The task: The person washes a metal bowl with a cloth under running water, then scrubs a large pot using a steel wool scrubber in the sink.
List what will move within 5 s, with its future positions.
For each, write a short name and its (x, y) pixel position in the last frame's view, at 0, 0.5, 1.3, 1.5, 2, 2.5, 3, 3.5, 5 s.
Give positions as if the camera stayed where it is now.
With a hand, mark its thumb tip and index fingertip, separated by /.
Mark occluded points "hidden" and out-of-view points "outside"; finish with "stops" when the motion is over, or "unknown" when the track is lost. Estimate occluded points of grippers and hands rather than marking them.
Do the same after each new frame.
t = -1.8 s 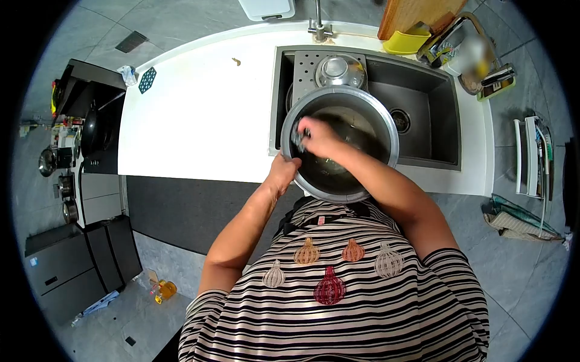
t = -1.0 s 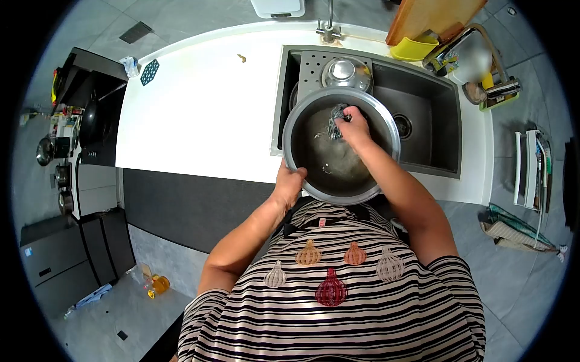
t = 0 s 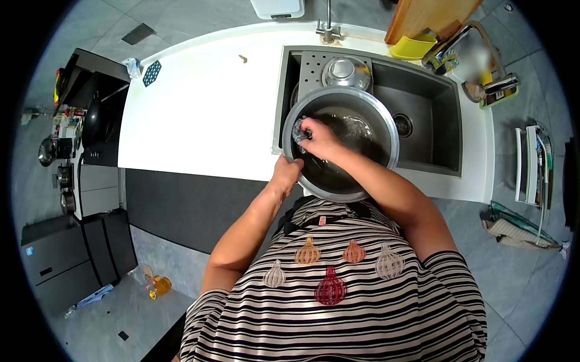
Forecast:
steel wool scrubber: (301, 132) (314, 115) (304, 106) (325, 96) (333, 144) (319, 115) (332, 123) (330, 110) (311, 137)
right hand: (300, 142)/(303, 130) (312, 107)/(318, 101) (306, 119)/(303, 104) (322, 107)/(324, 93) (334, 143)/(334, 133) (320, 110)/(325, 105) (338, 115)/(348, 107) (332, 104)/(338, 104) (309, 143)/(308, 135)

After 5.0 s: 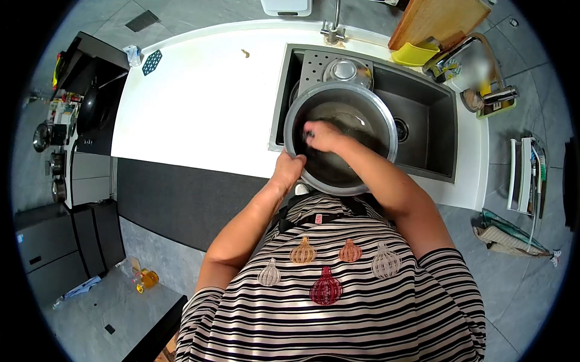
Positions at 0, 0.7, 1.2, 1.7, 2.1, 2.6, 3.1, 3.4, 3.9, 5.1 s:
steel wool scrubber: (310, 135) (341, 109) (333, 103) (343, 102) (304, 122) (322, 139) (329, 128) (320, 150) (321, 113) (335, 159)
left hand: (302, 158)/(300, 146) (302, 156)/(298, 144) (301, 157)/(296, 141) (303, 156)/(297, 141) (304, 156)/(299, 142) (302, 120)/(295, 121) (290, 146)/(290, 137) (296, 158)/(291, 147) (301, 157)/(304, 159) (300, 154)/(299, 149)
right hand: (308, 141)/(307, 133) (336, 103)/(345, 104) (331, 101)/(340, 95) (346, 99)/(350, 100) (309, 129)/(311, 120) (322, 147)/(326, 133) (331, 142)/(333, 126) (327, 157)/(321, 148) (313, 113)/(321, 107) (339, 158)/(336, 149)

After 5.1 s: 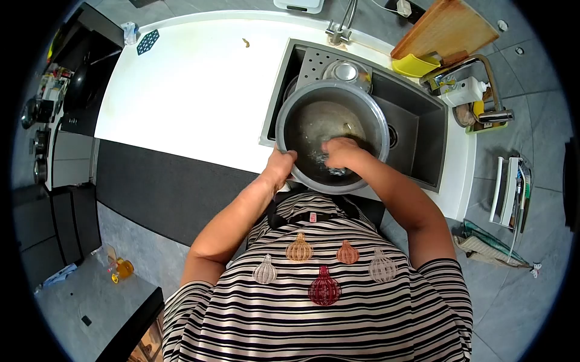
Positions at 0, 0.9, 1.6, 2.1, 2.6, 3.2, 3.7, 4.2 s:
large metal pot: (333, 137) (332, 137) (333, 138) (332, 138) (333, 138) (333, 137) (342, 138) (413, 154)
steel wool scrubber: (328, 159) (307, 129) (325, 123) (298, 131) (317, 158) (349, 140) (390, 149) (456, 164)
left hand: (294, 151)/(294, 146) (293, 153)/(289, 139) (293, 151)/(289, 138) (292, 152)/(288, 138) (294, 151)/(286, 135) (299, 170)/(295, 137) (301, 171)/(304, 169) (378, 182)/(389, 179)
right hand: (333, 159)/(330, 150) (315, 136)/(309, 126) (329, 136)/(325, 123) (299, 135)/(296, 126) (321, 163)/(323, 158) (353, 144)/(353, 132) (396, 153)/(398, 140) (461, 166)/(459, 161)

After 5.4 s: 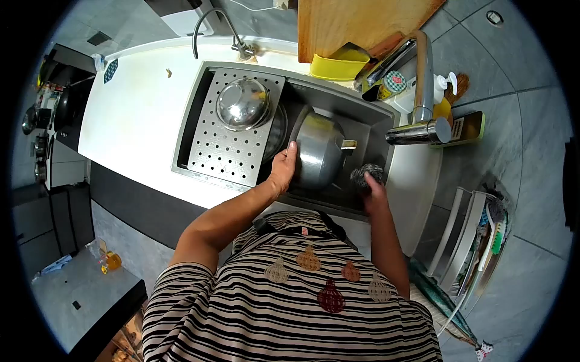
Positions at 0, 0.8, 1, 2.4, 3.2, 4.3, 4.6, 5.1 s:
large metal pot: (316, 149) (321, 151) (321, 152) (324, 153) (326, 152) (330, 152) (330, 152) (324, 152)
steel wool scrubber: (367, 176) (435, 125) (439, 118) (447, 100) (443, 95) (445, 99) (445, 99) (415, 128)
left hand: (293, 144)/(303, 154) (297, 148)/(302, 162) (297, 151)/(296, 166) (302, 151)/(305, 165) (303, 152)/(300, 165) (309, 150)/(310, 164) (309, 150)/(308, 163) (299, 149)/(302, 164)
right hand: (369, 173)/(369, 170) (438, 120)/(438, 116) (455, 108)/(448, 106) (457, 78)/(443, 87) (450, 72)/(438, 82) (453, 76)/(441, 86) (453, 76)/(441, 85) (432, 119)/(423, 114)

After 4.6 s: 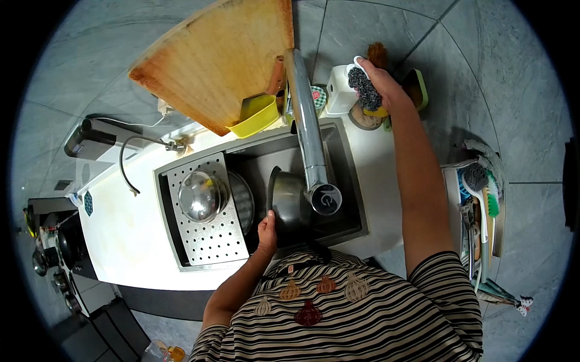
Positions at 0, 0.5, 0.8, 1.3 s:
large metal pot: (290, 201) (282, 207) (294, 211) (287, 219)
steel wool scrubber: (364, 89) (352, 136) (271, 197) (270, 183)
left hand: (271, 210)/(276, 221) (261, 216)/(270, 227) (266, 221)/(278, 232) (258, 228)/(272, 241)
right hand: (359, 59)/(353, 76) (363, 117)/(354, 116) (271, 205)/(270, 191) (272, 182)/(266, 169)

